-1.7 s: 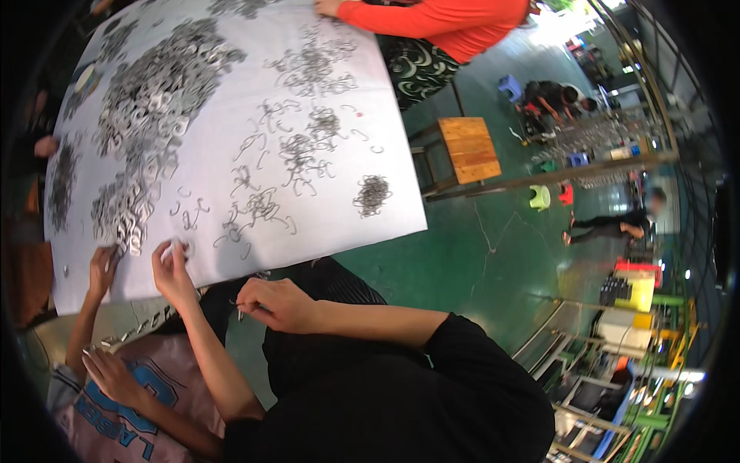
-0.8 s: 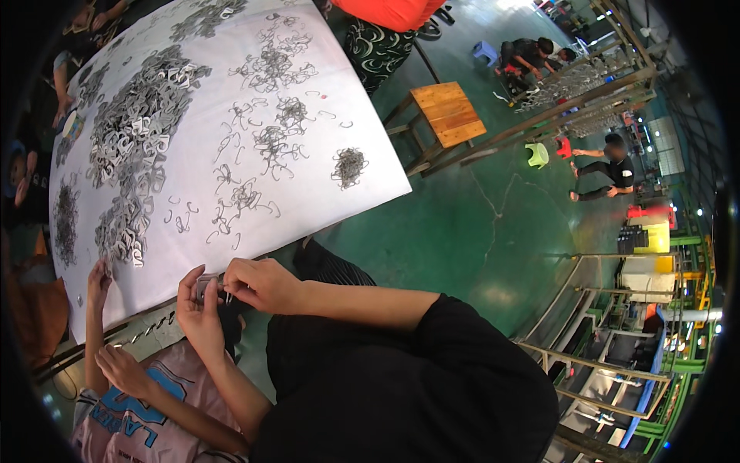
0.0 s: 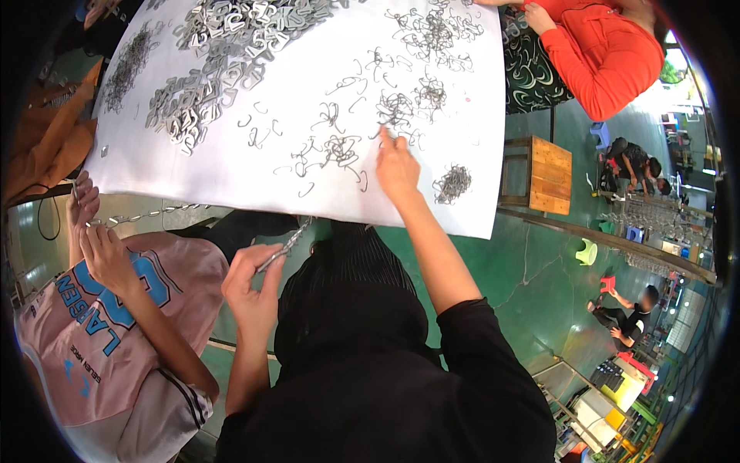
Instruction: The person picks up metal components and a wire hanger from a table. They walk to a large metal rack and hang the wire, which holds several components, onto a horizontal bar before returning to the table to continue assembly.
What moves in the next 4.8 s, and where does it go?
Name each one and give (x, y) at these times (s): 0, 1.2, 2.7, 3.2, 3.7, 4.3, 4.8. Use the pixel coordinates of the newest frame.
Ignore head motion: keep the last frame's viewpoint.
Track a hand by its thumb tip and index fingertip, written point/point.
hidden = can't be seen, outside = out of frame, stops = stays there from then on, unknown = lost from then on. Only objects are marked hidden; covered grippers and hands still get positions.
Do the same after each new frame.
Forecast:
long chain of metal buckles and wire hooks: (289, 243) (277, 252) (315, 248) (301, 259) (309, 257) (349, 255) (322, 272)
left hand: (278, 259)/(273, 250) (278, 255)/(269, 248) (235, 72)/(237, 75) (285, 185)/(275, 171) (302, 253)/(300, 239) (307, 275)/(304, 265) (303, 303)/(296, 296)
right hand: (382, 150)/(384, 129) (304, 231)/(306, 231) (324, 257)/(323, 248) (310, 257)/(315, 248) (328, 276)/(333, 266) (387, 233)/(391, 221) (426, 121)/(426, 120)

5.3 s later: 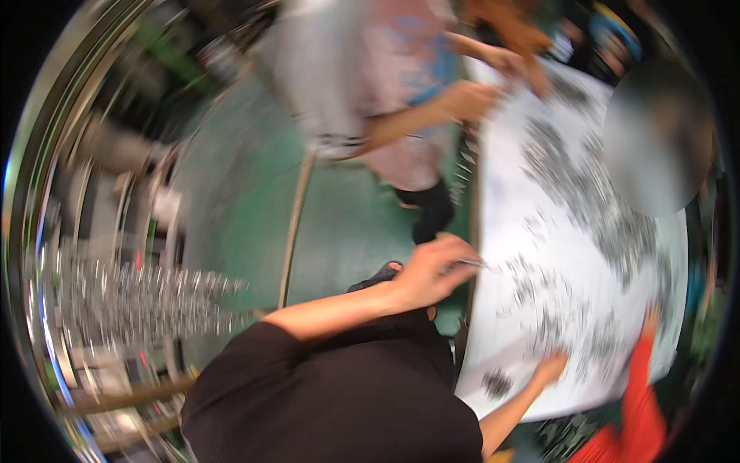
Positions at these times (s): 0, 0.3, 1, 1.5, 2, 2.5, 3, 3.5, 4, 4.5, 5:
long chain of metal buckles and wire hooks: (472, 264) (431, 231) (407, 221) (339, 217) (214, 219) (136, 221) (130, 214) (116, 223) (109, 237) (116, 256) (95, 255)
left hand: (472, 270)/(477, 263) (438, 238)/(440, 227) (403, 229)/(403, 215) (336, 234)/(331, 220) (210, 245)/(185, 235) (178, 316)/(168, 312) (190, 328)/(181, 321) (203, 339)/(192, 332) (212, 341)/(201, 335) stops
right hand: (555, 353)/(559, 351) (552, 301)/(556, 298) (421, 214)/(432, 211) (343, 214)/(345, 199) (210, 191)/(203, 185) (93, 188)/(88, 189) (50, 179)/(50, 181) (40, 208)/(38, 210) (27, 230)/(25, 230) (24, 237)/(22, 236) unknown

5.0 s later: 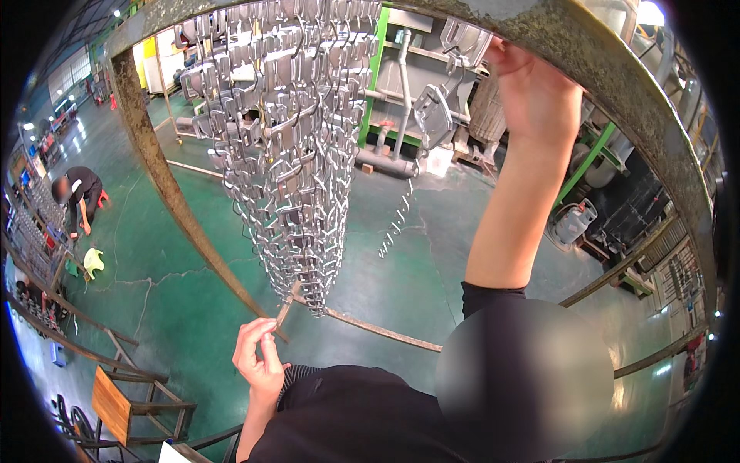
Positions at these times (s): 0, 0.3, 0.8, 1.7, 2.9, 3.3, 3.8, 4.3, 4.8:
long chain of metal buckles and wire hooks: (404, 206) (407, 208) (386, 219) (415, 176) (426, 145) (425, 150) (422, 157) (419, 167) (421, 187)
left hand: (264, 332)/(270, 325) (264, 336)/(268, 327) (265, 337)/(270, 329) (252, 342)/(258, 334) (252, 338)/(258, 330) (260, 332)/(264, 324) (257, 335)/(261, 326) (253, 338)/(258, 330) (252, 344)/(255, 336)
right hand: (544, 33)/(536, 8) (561, 27)/(549, 1) (564, 31)/(549, 5) (426, 44)/(426, 43) (462, 69)/(470, 71) (455, 62)/(466, 69) (434, 125)/(447, 127) (415, 178)/(431, 172) (411, 212)/(425, 204)

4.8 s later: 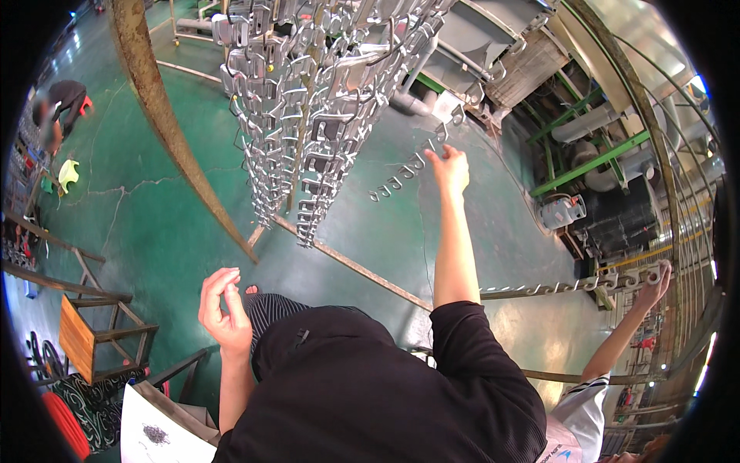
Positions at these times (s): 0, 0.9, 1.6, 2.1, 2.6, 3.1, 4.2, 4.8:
long chain of metal buckles and wire hooks: (445, 130) (421, 143) (428, 149) (416, 149) (415, 140) (427, 149) (439, 125) (439, 125)
short chain of metal buckles and wire hooks: hidden hidden hidden hidden hidden hidden (387, 246) (317, 337)
left hand: (228, 284)/(232, 275) (217, 309)/(220, 299) (218, 316)/(220, 306) (215, 321)/(218, 309) (210, 314)/(213, 304) (339, 288)/(344, 279) (374, 246)/(370, 224) (259, 335)/(269, 335)
right hand: (428, 153)/(444, 149) (401, 168)/(408, 166) (403, 190)/(408, 184) (391, 186)/(395, 187) (393, 190)/(397, 191) (395, 197)/(399, 197) (394, 246)/(397, 246) (320, 346)/(322, 347)

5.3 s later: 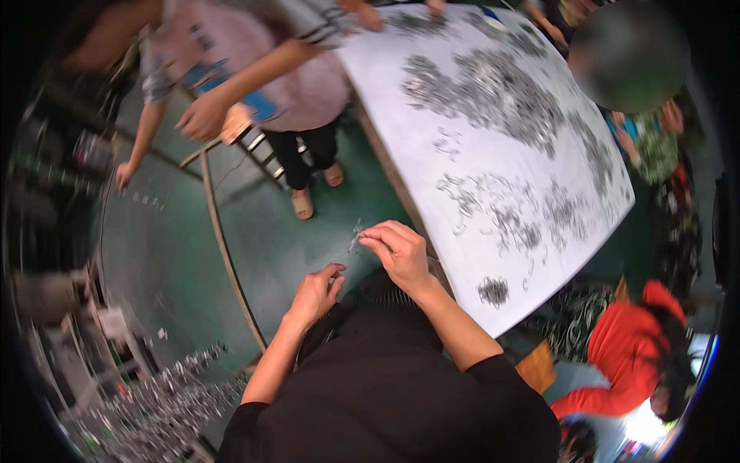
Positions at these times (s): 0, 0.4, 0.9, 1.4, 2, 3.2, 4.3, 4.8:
short chain of metal buckles and wire hooks: (355, 237) (473, 202) (506, 191) (505, 176) (495, 164) (494, 112) (506, 138) (524, 159)
left hand: (342, 281)/(344, 271) (421, 178)/(424, 174) (461, 124)/(465, 114) (480, 133)/(480, 131) (489, 158)/(501, 152) (488, 97)/(494, 92) (501, 133)/(510, 130) (517, 158)/(522, 154)
right hand: (364, 241)/(369, 237) (480, 208)/(487, 204) (509, 204)/(515, 203) (508, 184)/(512, 186) (502, 173)/(504, 177) (475, 222)/(485, 216) (515, 195)/(514, 196) (536, 166)/(545, 172)

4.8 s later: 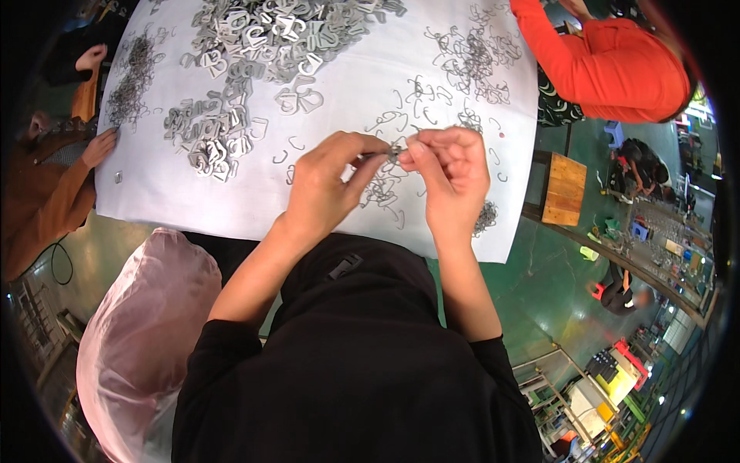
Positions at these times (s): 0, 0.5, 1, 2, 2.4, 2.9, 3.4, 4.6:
short chain of metal buckles and wire hooks: (391, 154) (403, 177) (365, 207) (342, 173) (325, 165) (333, 168) (370, 191) (371, 197)
left hand: (380, 158)/(381, 147) (300, 106)/(288, 91) (342, 178)/(355, 170) (328, 183)/(342, 165) (313, 168)/(323, 151) (332, 175)/(339, 155) (365, 194)/(359, 183) (360, 179)/(361, 153)
right hand: (416, 147)/(435, 138) (419, 193)/(446, 192) (382, 225)/(401, 226) (390, 170)/(392, 167) (396, 168)/(398, 166) (404, 165)/(405, 165) (403, 189)/(426, 179) (384, 236)/(409, 247)

